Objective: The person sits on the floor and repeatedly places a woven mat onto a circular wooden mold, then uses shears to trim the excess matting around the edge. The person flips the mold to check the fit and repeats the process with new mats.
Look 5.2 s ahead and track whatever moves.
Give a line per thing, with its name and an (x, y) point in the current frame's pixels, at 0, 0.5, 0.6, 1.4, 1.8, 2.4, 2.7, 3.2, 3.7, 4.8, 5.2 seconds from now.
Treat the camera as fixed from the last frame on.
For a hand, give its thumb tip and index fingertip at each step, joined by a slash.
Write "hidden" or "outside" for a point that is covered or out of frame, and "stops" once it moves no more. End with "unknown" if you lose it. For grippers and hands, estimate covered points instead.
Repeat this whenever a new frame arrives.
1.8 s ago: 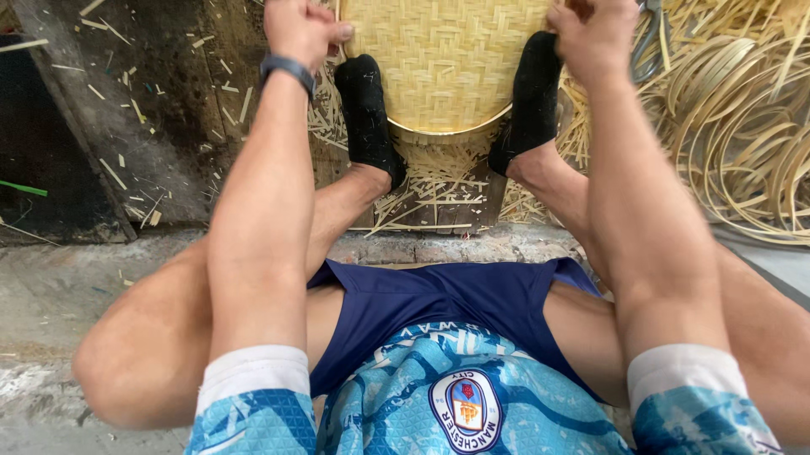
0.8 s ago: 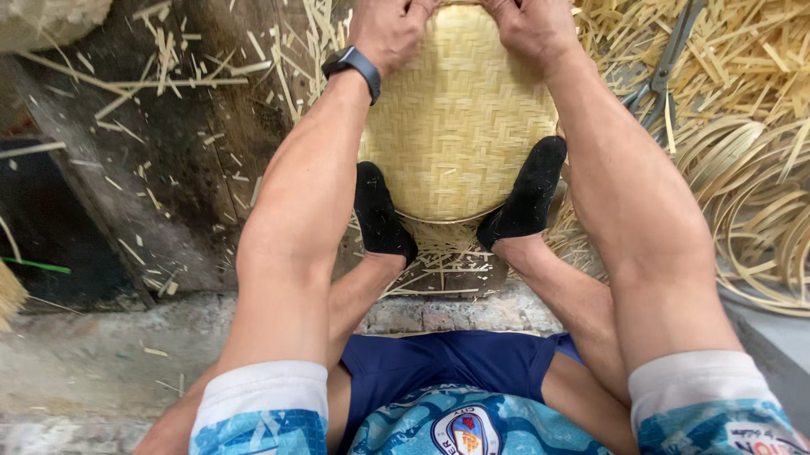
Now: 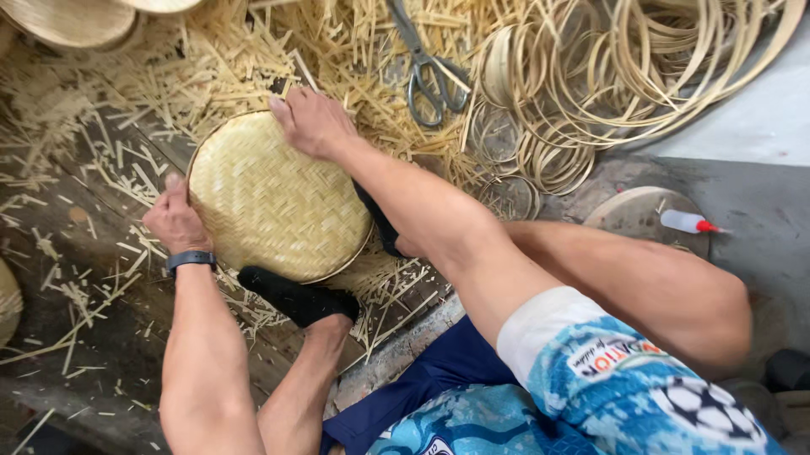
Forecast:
round woven bamboo mat with hoop rim: (278, 196) (280, 169) (280, 169) (289, 171) (299, 182) (317, 185) (310, 190) (299, 179) stops
round wooden mold: hidden hidden hidden (291, 173) (299, 182) (317, 185) (311, 189) (299, 179) stops
gray metal shears: (423, 63) (423, 63) (423, 63) (423, 63) (423, 63) (423, 63) (423, 70) (387, 125) (368, 104) (381, 98) (374, 99)
left hand: (167, 175)/(189, 189) (184, 220)/(190, 222) (193, 217)/(207, 225) (195, 227)/(220, 209) (317, 204)/(260, 213) (311, 182)/(250, 193) (344, 155)/(270, 154) (353, 158)/(287, 141) (353, 164)/(287, 141) (342, 166)/(279, 170) (354, 175)/(291, 159)
right hand: (278, 100)/(298, 117) (416, 85)/(428, 69) (397, 103)/(404, 85) (361, 101)/(356, 107) (300, 171)/(253, 141) (389, 88)/(393, 73) (428, 111)/(436, 97) (400, 149)/(415, 118) (387, 113)/(403, 95) (396, 103)/(405, 83) (383, 106)/(405, 91)

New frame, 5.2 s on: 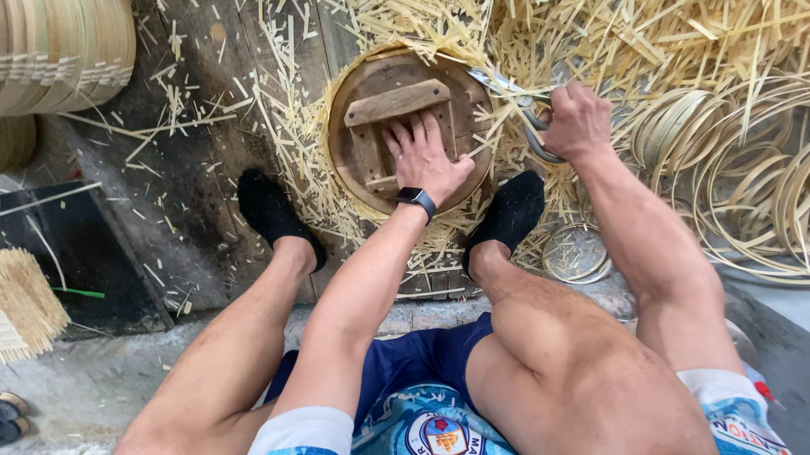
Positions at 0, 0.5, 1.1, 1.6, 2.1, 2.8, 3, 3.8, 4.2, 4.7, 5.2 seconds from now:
gray metal shears: (521, 97) (517, 91) (501, 85) (515, 86) (530, 93) (495, 82) (523, 91) (499, 83) (494, 77) (499, 83) (532, 68)
left hand: (463, 157)/(418, 108) (451, 178)/(429, 115) (438, 194)/(439, 129) (429, 201)/(439, 133) (479, 164)/(435, 108) (452, 196)/(450, 130) (445, 197)/(448, 133) (473, 164)/(429, 116) (464, 184)/(437, 125) (446, 204)/(445, 143) (474, 178)/(477, 165)
right hand: (527, 110)/(555, 108) (531, 95)/(550, 87) (517, 103)/(547, 90) (545, 93)/(546, 89) (559, 102)/(576, 102) (519, 114)/(545, 92) (570, 97)/(570, 98) (533, 112)/(552, 78) (537, 85)/(544, 77) (532, 102)/(554, 92) (547, 88)/(574, 100)

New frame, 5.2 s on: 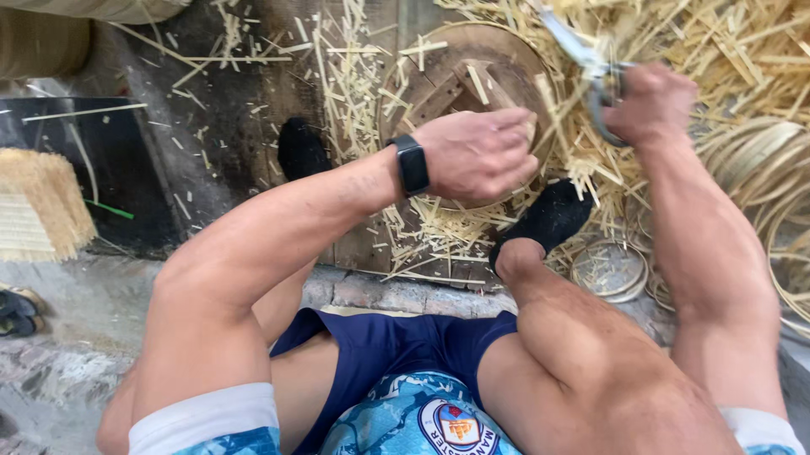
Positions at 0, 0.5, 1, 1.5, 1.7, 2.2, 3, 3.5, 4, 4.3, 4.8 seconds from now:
round woven bamboo mat with hoop rim: (468, 114) (468, 114) (468, 114) (488, 107) (475, 106) (473, 122) (491, 128) (463, 67) hidden hidden hidden
round wooden mold: (468, 114) (468, 114) (468, 114) (492, 106) (478, 106) (471, 121) (492, 128) (525, 160) outside (797, 241) outside
gray metal shears: (592, 66) (668, 203) (762, 56) (662, 77) stops
left hand: (518, 170)/(523, 157) (514, 170)/(523, 157) (473, 47)/(479, 15) (502, 47)/(493, 44) (485, 27)/(483, 37) (396, 88)/(392, 87) (432, 177)/(415, 172) (418, 72)/(426, 38) outside (531, 106)/(539, 112) (614, 227)/(607, 182)
right hand: (604, 89)/(630, 106) (662, 218)/(685, 217) (648, 129)/(672, 112) (535, 128)/(540, 131) (536, 134)/(540, 136) (551, 152)/(549, 146) (513, 160)/(542, 124) (572, 136)/(561, 116) (689, 259)/(700, 240) (675, 222)/(648, 173) (795, 306)/(754, 275)

